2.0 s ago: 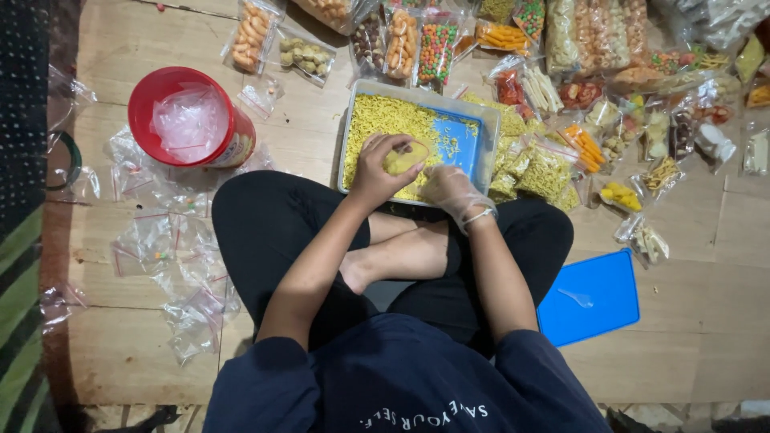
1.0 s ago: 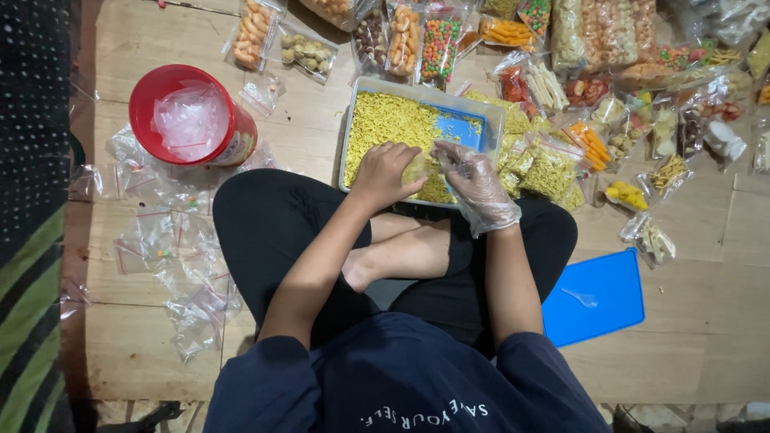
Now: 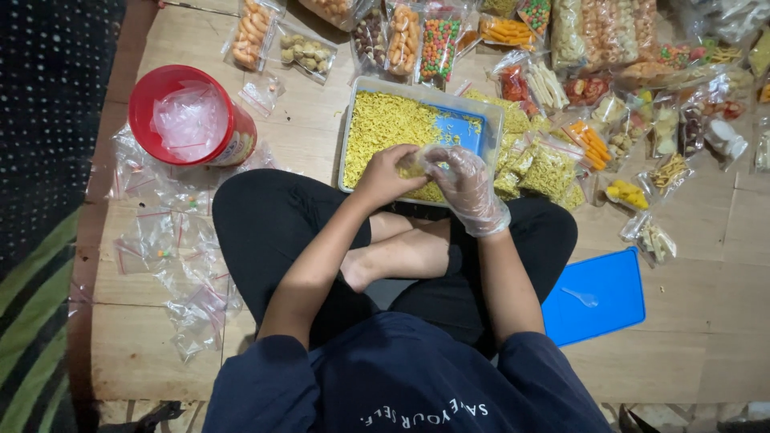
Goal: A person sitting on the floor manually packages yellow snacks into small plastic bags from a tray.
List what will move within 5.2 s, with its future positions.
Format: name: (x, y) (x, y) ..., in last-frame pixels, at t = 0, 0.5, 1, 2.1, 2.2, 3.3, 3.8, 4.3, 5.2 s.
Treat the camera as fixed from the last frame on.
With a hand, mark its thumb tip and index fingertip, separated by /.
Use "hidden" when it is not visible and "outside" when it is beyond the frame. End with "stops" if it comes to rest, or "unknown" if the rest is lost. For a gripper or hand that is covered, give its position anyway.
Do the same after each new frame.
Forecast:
small clear zip bag of yellow snacks: (413, 164) (406, 155) (407, 160) (414, 168) (414, 166) (390, 150) (413, 172) (414, 167) (408, 160)
left hand: (425, 183)/(419, 152) (418, 168)/(408, 140) (418, 180)/(407, 145) (419, 185)/(413, 151) (420, 184)/(413, 151) (405, 164)/(396, 131) (415, 183)/(415, 155) (421, 182)/(417, 149) (423, 170)/(403, 150)
right hand: (426, 166)/(427, 157) (418, 183)/(430, 177) (424, 170)/(432, 161) (440, 169)/(432, 136) (438, 163)/(435, 132) (417, 195)/(423, 181) (427, 183)/(437, 183) (444, 179)/(432, 148) (447, 145)/(451, 128)

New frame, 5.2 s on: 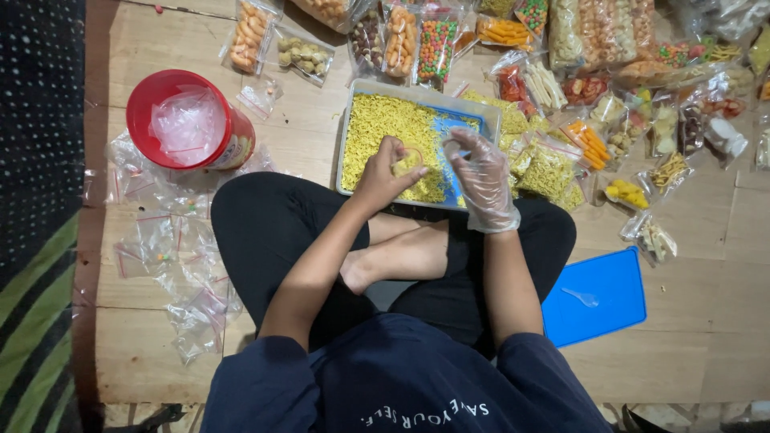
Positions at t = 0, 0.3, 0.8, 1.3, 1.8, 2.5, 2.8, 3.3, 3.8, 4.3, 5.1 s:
small clear zip bag of yellow snacks: (407, 162) (383, 151) (395, 160) (414, 171) (417, 168) (410, 165) (372, 142) (384, 153) (381, 152) (400, 165) (418, 178)
left hand: (421, 172)/(401, 152) (400, 151)/(381, 132) (410, 170)/(395, 149) (415, 189)/(413, 158) (418, 186)/(415, 153) (422, 176)/(412, 147) (393, 143)/(368, 123) (404, 150)/(387, 133) (406, 151)/(378, 134) (418, 176)/(401, 156) (419, 194)/(411, 174)
right hand: (444, 147)/(449, 130) (443, 153)/(452, 142) (417, 190)/(419, 177) (429, 173)/(423, 163) (445, 167)/(429, 144) (451, 139)/(450, 126) (447, 135)/(447, 131) (443, 148)/(443, 139) (419, 196)/(432, 199) (413, 190)/(424, 185) (424, 185)/(428, 173)

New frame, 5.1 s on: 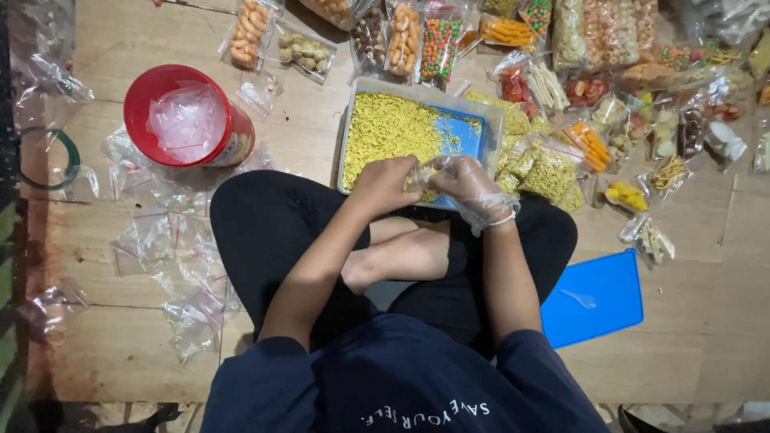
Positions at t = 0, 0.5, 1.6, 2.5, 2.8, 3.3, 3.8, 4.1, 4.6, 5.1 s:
small clear zip bag of yellow snacks: (417, 177) (420, 172) (415, 170) (421, 160) (419, 157) (421, 159) (421, 163) (420, 160) (403, 152) (398, 153)
left hand: (418, 194)/(410, 173) (424, 189)/(419, 159) (423, 188)/(428, 155) (422, 180)/(421, 151) (420, 177)/(418, 155) (424, 173)/(396, 179) (424, 184)/(402, 179) (414, 168)/(413, 171) (417, 166)/(403, 131) (420, 175)/(400, 131)
right hand: (424, 184)/(428, 173) (443, 169)/(428, 148) (437, 159)/(438, 146) (431, 161)/(443, 158) (437, 157)/(442, 160) (437, 160)/(444, 159) (437, 167)/(444, 161) (431, 166)/(442, 161) (443, 141)/(452, 142) (410, 170)/(421, 173)

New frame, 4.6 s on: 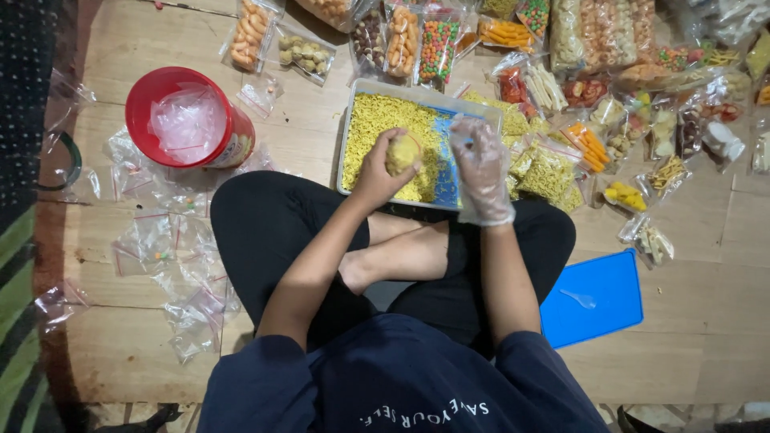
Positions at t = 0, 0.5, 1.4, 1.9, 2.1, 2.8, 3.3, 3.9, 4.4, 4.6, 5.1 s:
small clear zip bag of yellow snacks: (402, 153) (398, 154) (410, 175) (413, 170) (412, 165) (401, 160) (405, 162) (391, 150) (396, 147) (401, 149) (407, 167)
left hand: (417, 166)/(403, 132) (419, 176)/(399, 132) (419, 190)/(410, 161) (419, 183)/(410, 155) (421, 178)/(410, 149) (414, 168)/(395, 147) (412, 173)/(403, 145) (408, 164)/(401, 144) (409, 171)/(397, 135) (408, 174)/(398, 140) (411, 190)/(409, 154)
right hand: (441, 141)/(451, 142) (410, 171)/(421, 174) (425, 181)/(423, 169) (442, 172)/(425, 153) (429, 166)/(421, 145) (441, 151)/(441, 146) (433, 165)/(428, 142) (465, 139)/(468, 130) (459, 143)/(461, 132) (451, 141)/(448, 133) (430, 162)/(426, 162)

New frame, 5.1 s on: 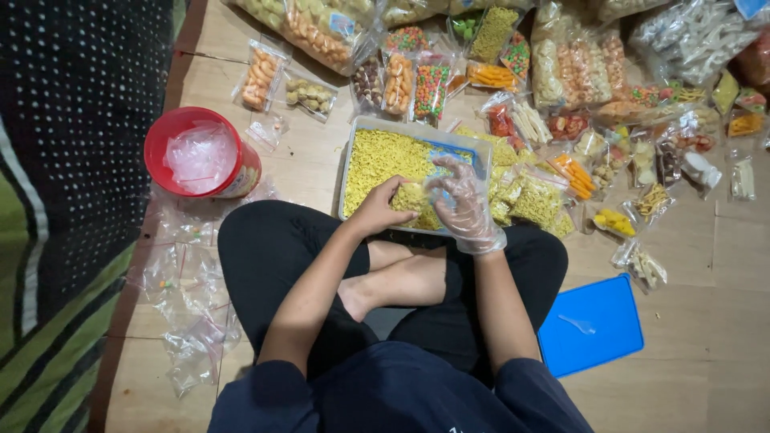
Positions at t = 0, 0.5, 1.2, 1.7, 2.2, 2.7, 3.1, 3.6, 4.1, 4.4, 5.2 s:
left hand: (415, 219)/(412, 185) (413, 217)/(410, 191) (418, 204)/(417, 188) (411, 191)/(398, 202) (400, 180)/(392, 194) (399, 173)/(394, 190) (407, 177)/(395, 199) (406, 175)/(411, 192) (430, 210)/(431, 177) (418, 194)/(413, 172) (423, 212)/(422, 187)
right hand: (431, 193)/(428, 193) (431, 195)/(433, 196) (430, 196)/(435, 198) (437, 186)/(440, 181) (438, 186)/(439, 177) (427, 185)/(428, 182) (426, 185)/(428, 179) (429, 184)/(434, 180) (437, 191)/(440, 182) (434, 196)/(450, 161) (431, 188)/(428, 178)

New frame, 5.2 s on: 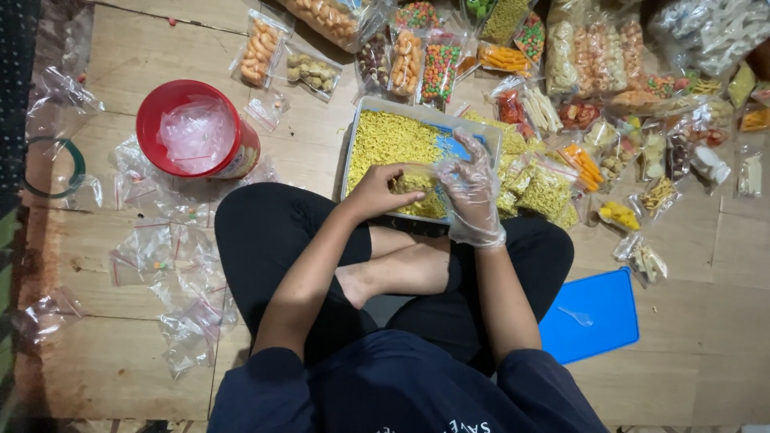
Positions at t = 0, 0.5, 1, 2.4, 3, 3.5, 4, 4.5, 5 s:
empty clear zip bag: hidden hidden hidden hidden (195, 118) (163, 105) (419, 172) (406, 179) (422, 174)
left hand: (421, 200)/(420, 174) (419, 183)/(420, 179) (417, 186)/(417, 184) (199, 135)/(185, 110) (198, 130)/(197, 117) (133, 127)/(128, 92) (407, 191)/(400, 169) (381, 170)/(376, 160) (403, 191)/(397, 176)
right hand: (431, 175)/(429, 165) (428, 183)/(439, 180) (426, 191)/(429, 179) (608, 197)/(605, 200) (597, 192)/(592, 195) (607, 191)/(599, 189) (445, 181)/(436, 184) (421, 188)/(423, 199) (438, 180)/(435, 188)

